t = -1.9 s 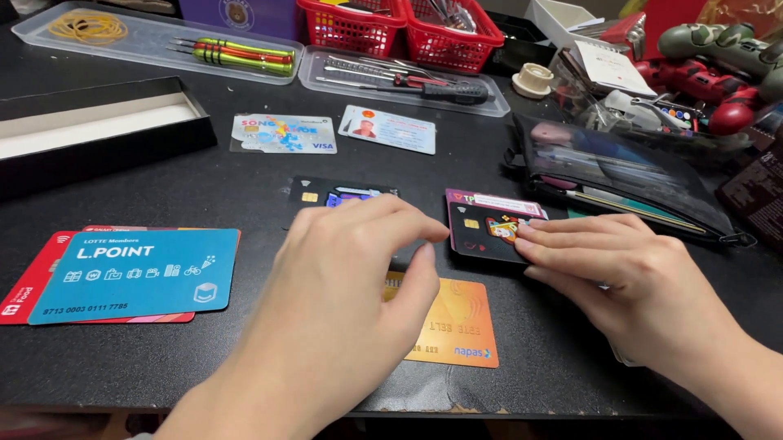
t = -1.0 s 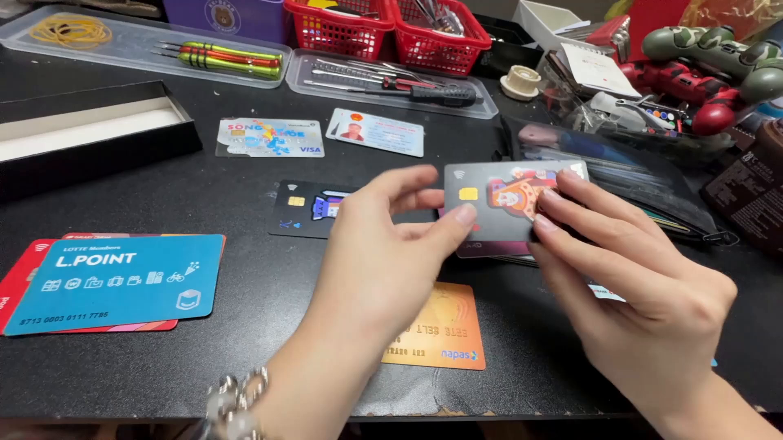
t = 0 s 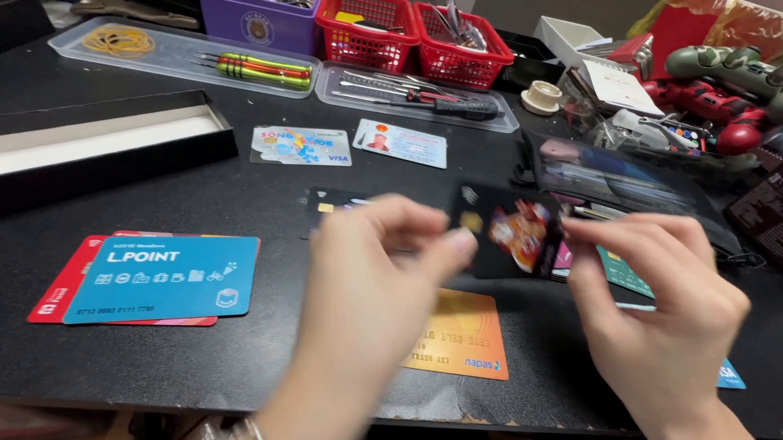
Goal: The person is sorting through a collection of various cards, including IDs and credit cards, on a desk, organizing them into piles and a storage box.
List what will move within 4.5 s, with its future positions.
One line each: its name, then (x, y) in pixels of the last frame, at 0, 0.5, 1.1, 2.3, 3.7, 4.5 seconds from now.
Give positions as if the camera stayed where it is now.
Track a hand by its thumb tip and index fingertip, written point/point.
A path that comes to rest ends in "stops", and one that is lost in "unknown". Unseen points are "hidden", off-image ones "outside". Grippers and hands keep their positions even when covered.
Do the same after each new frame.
black MB Visa card with red queen: (508, 232) (321, 177) (309, 183) (248, 199) (345, 208) (355, 209)
black MB Visa card with blue king: (336, 204) (336, 204) (336, 204) (336, 204) (336, 204) (403, 208)
left hand: (472, 240)/(455, 232) (279, 180)/(269, 173) (263, 182)/(254, 175) (191, 183)/(202, 192) (296, 192)/(286, 195) (378, 251)/(347, 216)
right hand: (584, 237)/(569, 227) (601, 279)/(579, 269) (562, 287)/(547, 251) (602, 260)/(589, 254) (615, 267)/(603, 255) (625, 261)/(608, 255)

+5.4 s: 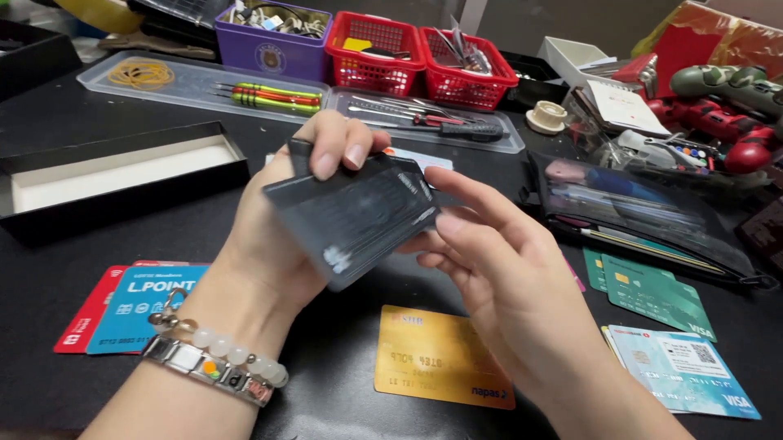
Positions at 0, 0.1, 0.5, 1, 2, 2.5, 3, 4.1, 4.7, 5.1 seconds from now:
black MB Visa card with red queen: (336, 165) (347, 173) (347, 170) (336, 189) (391, 212) (359, 247) stops
black MB Visa card with blue king: (355, 220) (351, 231) (352, 234) (400, 201) hidden hidden hidden hidden hidden hidden
pink AEON membership card: (577, 280) (577, 280) (577, 280) (577, 280) (520, 266) (528, 257) (331, 281) (188, 299) stops
purple TPBank card with white sticker: (506, 236) (506, 236) (506, 236) (506, 236) (506, 236) (506, 236) (506, 236) (545, 188) (496, 203) (493, 201)
left hand: (343, 156)/(314, 176) (347, 165)/(312, 186) (356, 147)/(309, 179) (355, 154)/(312, 167) (437, 259)/(403, 186) (472, 251)/(449, 192) (301, 219)/(306, 244) (216, 229)/(210, 236) (324, 280)/(321, 286) (388, 404)/(388, 346)
right hand: (444, 223)/(425, 170) (438, 225)/(437, 171) (446, 224)/(436, 194) (474, 227)/(476, 212) (549, 271)/(567, 255) (572, 268)/(576, 287) (451, 279)/(445, 307) (585, 179)/(579, 166) (521, 191)/(519, 188) (521, 192)/(523, 187)

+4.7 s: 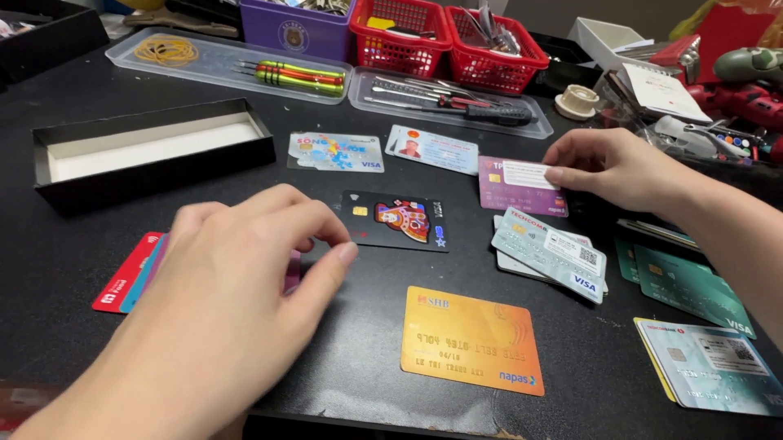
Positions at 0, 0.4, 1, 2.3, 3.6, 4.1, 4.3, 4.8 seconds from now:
purple TPBank card with white sticker: (522, 187) (519, 185) (584, 250) (545, 339) stops
orange SHB bank card: (471, 340) (471, 338) (398, 313) (395, 321) stops
silver Techcombank Visa card: (549, 253) (549, 253) (549, 253) (740, 324) (710, 371) stops
red Insmart insurance card: hidden hidden hidden (546, 244) (563, 203) (540, 194) (534, 195) (485, 196)
left hand: (352, 255)/(348, 262) (414, 381)/(415, 324) (355, 343)/(356, 328) (511, 225)/(508, 197) (529, 124)/(521, 171) (488, 165)/(501, 163) (479, 168)/(496, 165) (418, 176)/(444, 178)
right hand: (549, 176)/(546, 172) (549, 177)/(551, 172) (632, 225)/(625, 215) (777, 306)/(757, 289) (624, 214)/(622, 208) (600, 212)/(601, 209) (596, 213)/(595, 207) (567, 222)/(558, 222)

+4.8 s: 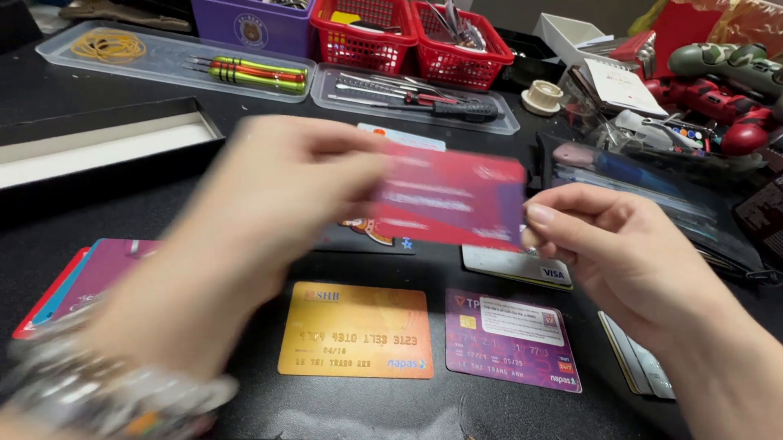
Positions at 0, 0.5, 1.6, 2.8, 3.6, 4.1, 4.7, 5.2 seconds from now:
red Insmart insurance card: (447, 198) (137, 271) (143, 272) stops
white patterned TPBank Visa card: (516, 265) (518, 247) (711, 316) (517, 340) stops
black Timo card: hidden hidden (522, 274) (511, 261) (527, 240) (472, 196) (467, 215) (464, 217)
left hand: (377, 179)/(405, 180) (80, 232)/(85, 225) (348, 309)/(363, 288) (450, 353)/(463, 356) (414, 286)/(426, 306) (371, 286)/(390, 307) (373, 289)/(387, 315) (395, 299)/(413, 322)
right hand: (532, 220)/(524, 220) (551, 265)/(546, 233) (757, 308)/(740, 280) (550, 266)/(544, 232) (581, 224)/(578, 209) (516, 178)/(520, 171) (500, 195)/(502, 188) (567, 290)/(551, 239)

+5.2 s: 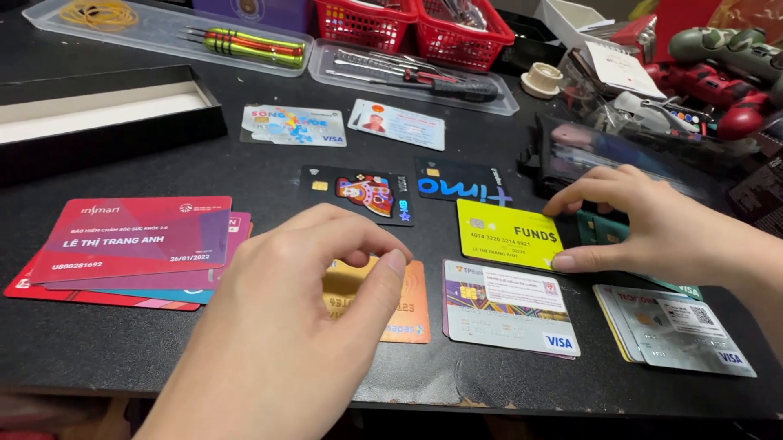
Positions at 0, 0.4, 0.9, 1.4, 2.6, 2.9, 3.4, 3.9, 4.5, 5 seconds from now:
neon yellow FUNDS Visa card: (510, 236) (519, 230) (515, 213) (514, 212) (503, 191) (517, 194) (523, 187) (520, 114) (487, 140) (481, 137)
left hand: (390, 264)/(408, 287) (391, 265)/(407, 288) (395, 270)/(412, 295) (405, 270)/(418, 297) (440, 213)/(455, 198) (429, 203)/(463, 195) (441, 175)/(461, 183) (429, 199)/(436, 179) (406, 213)/(430, 216) (418, 238)/(436, 235)
right hand: (561, 266)/(546, 218) (569, 226)/(565, 211) (572, 208)/(566, 195) (573, 204)/(564, 193) (558, 201)/(560, 175) (567, 202)/(583, 202) (587, 196)/(602, 193) (574, 111)/(569, 103) (503, 127)/(508, 128) (552, 214)/(538, 186)

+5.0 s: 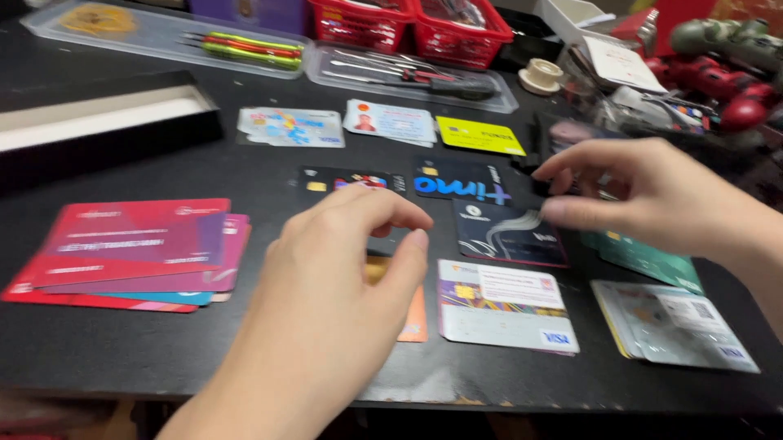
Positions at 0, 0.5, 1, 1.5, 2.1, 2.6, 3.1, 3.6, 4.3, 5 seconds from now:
pink AEON membership card: (232, 253) (232, 253) (232, 253) (232, 253) (232, 253) (232, 253) (234, 258) (223, 230) hidden hidden
red Insmart insurance card: (132, 242) (132, 242) (132, 242) (132, 242) (132, 242) (132, 242) (181, 216) hidden hidden hidden
dark VinID loyalty card: (509, 233) (514, 229) (496, 218) (144, 228) (145, 250) (137, 253) (143, 262) (151, 248) (121, 243) (166, 237)
pink MB JCB card with cartoon: hidden hidden hidden (497, 235) (508, 227) (504, 207) (465, 245) stops
blue L.POINT card: (169, 297) (169, 297) (169, 297) (169, 297) (169, 297) (169, 297) (204, 306) (206, 283) hidden hidden
left hand: (411, 240)/(430, 237) (421, 252)/(436, 260) (457, 225)/(433, 188) (81, 218)/(75, 221) (85, 239)/(76, 233) (191, 328)/(158, 171) (176, 303)/(159, 196) (198, 317)/(147, 216) (117, 244)/(27, 165) (106, 237)/(121, 213)
right hand: (551, 213)/(537, 184) (549, 242)/(552, 204) (542, 200)/(541, 187) (566, 251)/(545, 219) (569, 247)/(562, 203) (579, 202)/(570, 181) (546, 224)/(531, 210) (399, 211)/(382, 206) (195, 266)/(116, 201) outside/(147, 405)

